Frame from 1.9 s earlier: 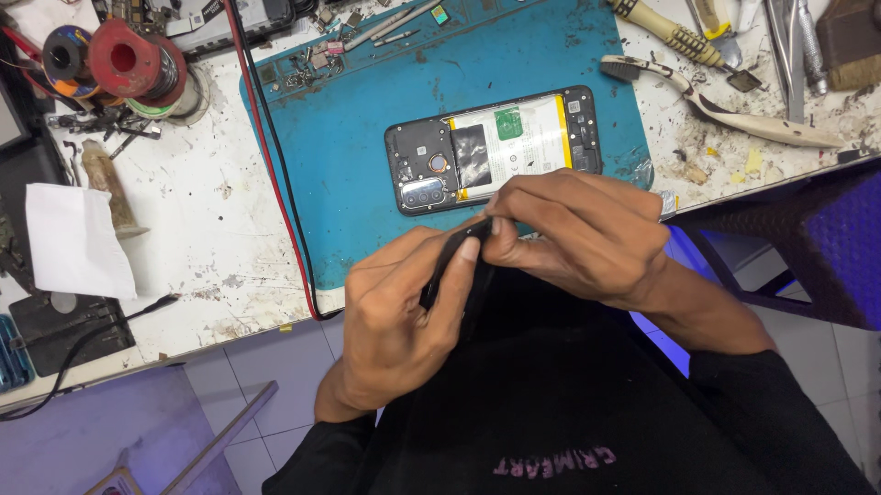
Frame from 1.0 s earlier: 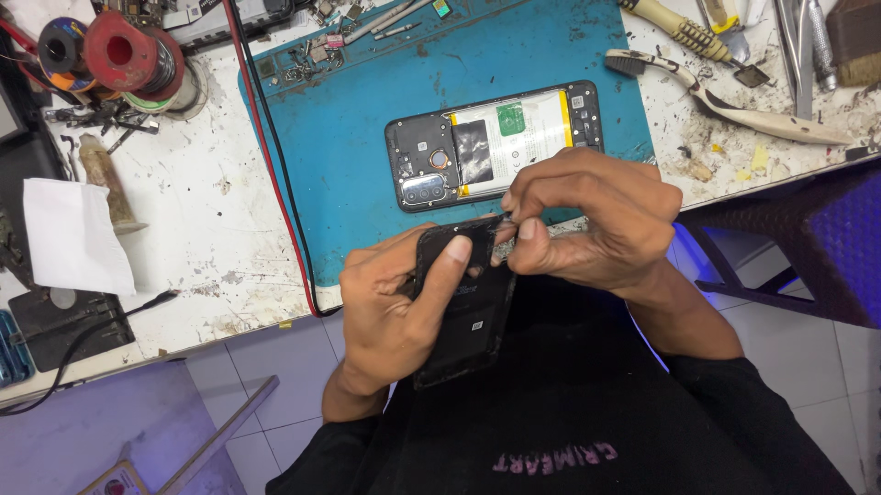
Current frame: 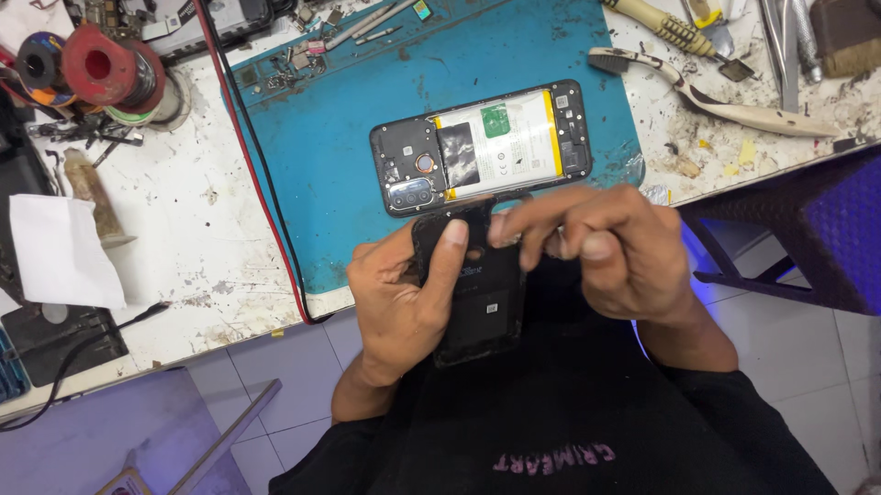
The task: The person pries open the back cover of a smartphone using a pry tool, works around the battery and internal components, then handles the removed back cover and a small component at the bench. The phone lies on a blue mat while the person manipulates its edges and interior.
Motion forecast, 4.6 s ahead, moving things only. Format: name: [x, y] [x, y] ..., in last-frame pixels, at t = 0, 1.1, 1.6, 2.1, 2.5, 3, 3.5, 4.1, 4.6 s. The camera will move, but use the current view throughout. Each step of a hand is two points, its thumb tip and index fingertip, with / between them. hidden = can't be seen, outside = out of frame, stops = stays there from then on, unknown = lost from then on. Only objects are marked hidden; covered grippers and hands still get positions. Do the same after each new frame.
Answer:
black phone back cover: [472, 286] hidden hidden [374, 254] [447, 257] [438, 277] [436, 281] [447, 281] [445, 284]
right hand: [594, 243]/[575, 245] [415, 305]/[408, 282] [417, 278]/[379, 244] [538, 330]/[517, 313] [571, 330]/[570, 308] [477, 233]/[480, 207] [473, 231]/[482, 205] [468, 222]/[472, 201] [471, 224]/[471, 199]

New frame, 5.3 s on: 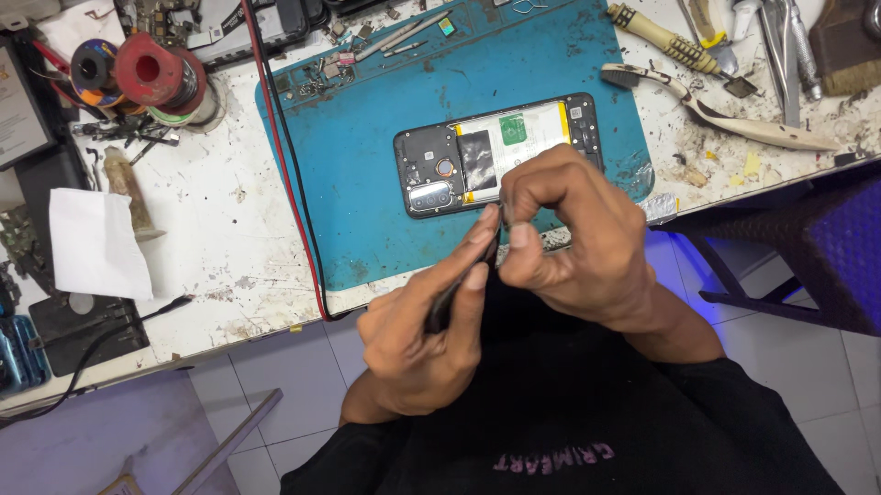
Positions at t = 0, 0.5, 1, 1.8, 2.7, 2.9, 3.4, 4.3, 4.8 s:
black phone back cover: [458, 292] [474, 292] [453, 285] [449, 283] [447, 286] [445, 288] [450, 299] [440, 307] [451, 316]
left hand: [478, 261]/[476, 227] [460, 241]/[474, 220] [473, 252]/[471, 219] [474, 251]/[470, 220] [472, 257]/[470, 221] [467, 259]/[466, 224] [477, 264]/[471, 229] [467, 274]/[458, 239] [462, 283]/[451, 252]
right hand: [506, 215]/[526, 204] [563, 205]/[558, 225] [500, 232]/[506, 210] [485, 211]/[493, 196] [486, 210]/[486, 195] [486, 217]/[485, 204] [491, 215]/[490, 201] [481, 219]/[472, 208] [484, 218]/[476, 211]

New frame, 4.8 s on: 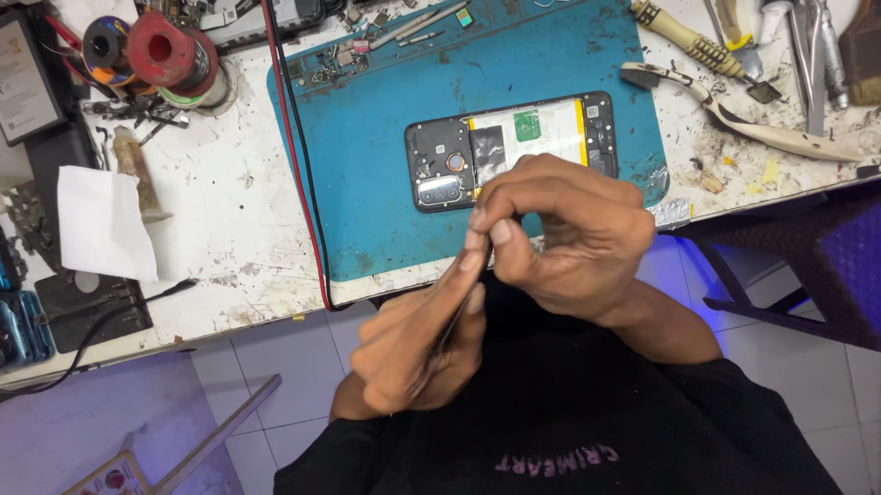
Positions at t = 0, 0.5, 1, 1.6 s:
black phone back cover: [456, 313] [455, 334] [462, 295] [448, 324]
left hand: [468, 280]/[459, 248] [458, 288]/[444, 271] [491, 274]/[487, 261] [445, 298]/[437, 273]
right hand: [493, 215]/[486, 208] [468, 240]/[478, 219] [493, 229]/[497, 214] [490, 237]/[483, 236]

